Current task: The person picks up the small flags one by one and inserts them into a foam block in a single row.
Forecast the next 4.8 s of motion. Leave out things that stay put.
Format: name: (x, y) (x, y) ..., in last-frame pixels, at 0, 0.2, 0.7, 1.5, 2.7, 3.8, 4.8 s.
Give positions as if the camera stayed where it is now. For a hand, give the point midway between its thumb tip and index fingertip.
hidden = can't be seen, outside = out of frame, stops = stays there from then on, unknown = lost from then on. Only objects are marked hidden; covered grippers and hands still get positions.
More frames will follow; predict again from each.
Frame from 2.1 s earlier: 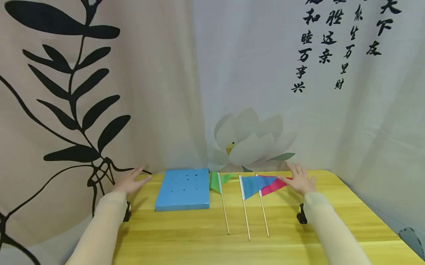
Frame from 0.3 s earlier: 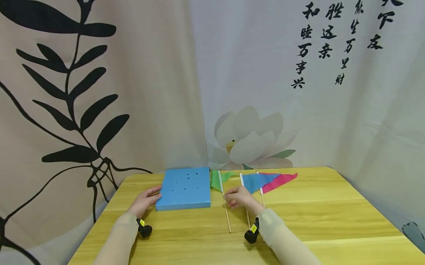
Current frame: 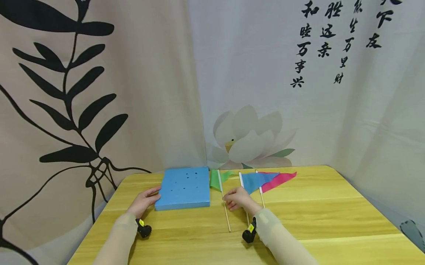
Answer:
green pennant flag: (218, 180) (218, 180) (218, 180) (218, 179) (223, 180) (216, 156) (211, 136)
right hand: (220, 198) (221, 200) (220, 204) (221, 205) (222, 199) (214, 181) (196, 164)

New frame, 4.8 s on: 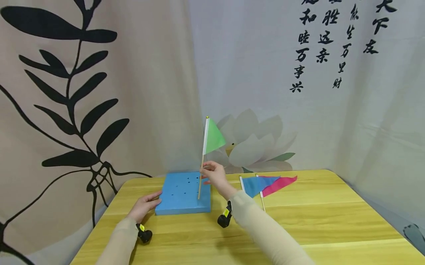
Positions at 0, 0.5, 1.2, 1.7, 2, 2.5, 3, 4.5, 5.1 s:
green pennant flag: (212, 140) (206, 142) (202, 146) (197, 146) (198, 146) (192, 153) (184, 158) (188, 161) (188, 161)
right hand: (197, 167) (189, 169) (179, 169) (172, 171) (173, 172) (172, 176) (170, 178) (233, 188) (243, 203)

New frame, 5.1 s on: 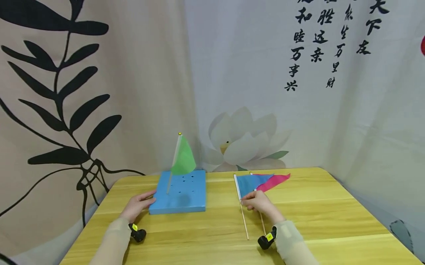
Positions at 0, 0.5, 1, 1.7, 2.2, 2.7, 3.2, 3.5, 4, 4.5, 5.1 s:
blue pennant flag: (247, 184) (249, 184) (249, 183) (243, 183) (241, 182) (240, 182) (240, 182) (240, 182) (241, 181) (239, 169) (244, 148)
right hand: (237, 201) (238, 207) (239, 210) (242, 211) (240, 208) (233, 204) (232, 202) (231, 203) (230, 199) (231, 189) (233, 172)

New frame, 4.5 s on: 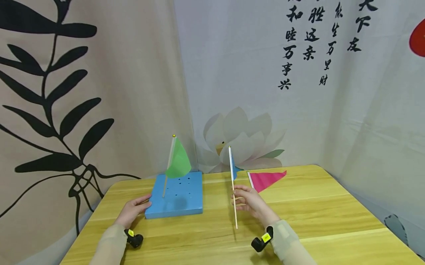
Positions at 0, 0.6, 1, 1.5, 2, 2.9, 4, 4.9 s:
blue pennant flag: (234, 170) (240, 148) (242, 139) (236, 136) (226, 141) (211, 145) (194, 149) (194, 152)
right hand: (228, 190) (229, 173) (224, 165) (217, 163) (205, 167) (187, 166) (174, 172) (174, 177)

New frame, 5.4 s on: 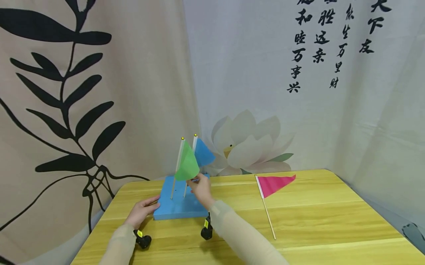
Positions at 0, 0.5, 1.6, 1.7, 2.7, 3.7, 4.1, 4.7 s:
right hand: (183, 179) (197, 175) (261, 186) (263, 190) (261, 206) (265, 211) (265, 208) (260, 201)

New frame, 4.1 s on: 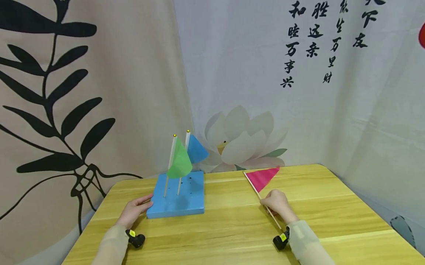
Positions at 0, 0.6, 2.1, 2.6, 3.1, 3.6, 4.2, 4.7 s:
pink pennant flag: (260, 179) (260, 179) (256, 173) (255, 155) (259, 138) (254, 128) (246, 127) (233, 135)
right hand: (259, 204) (254, 198) (249, 189) (251, 177) (242, 165) (232, 159) (218, 160) (208, 162)

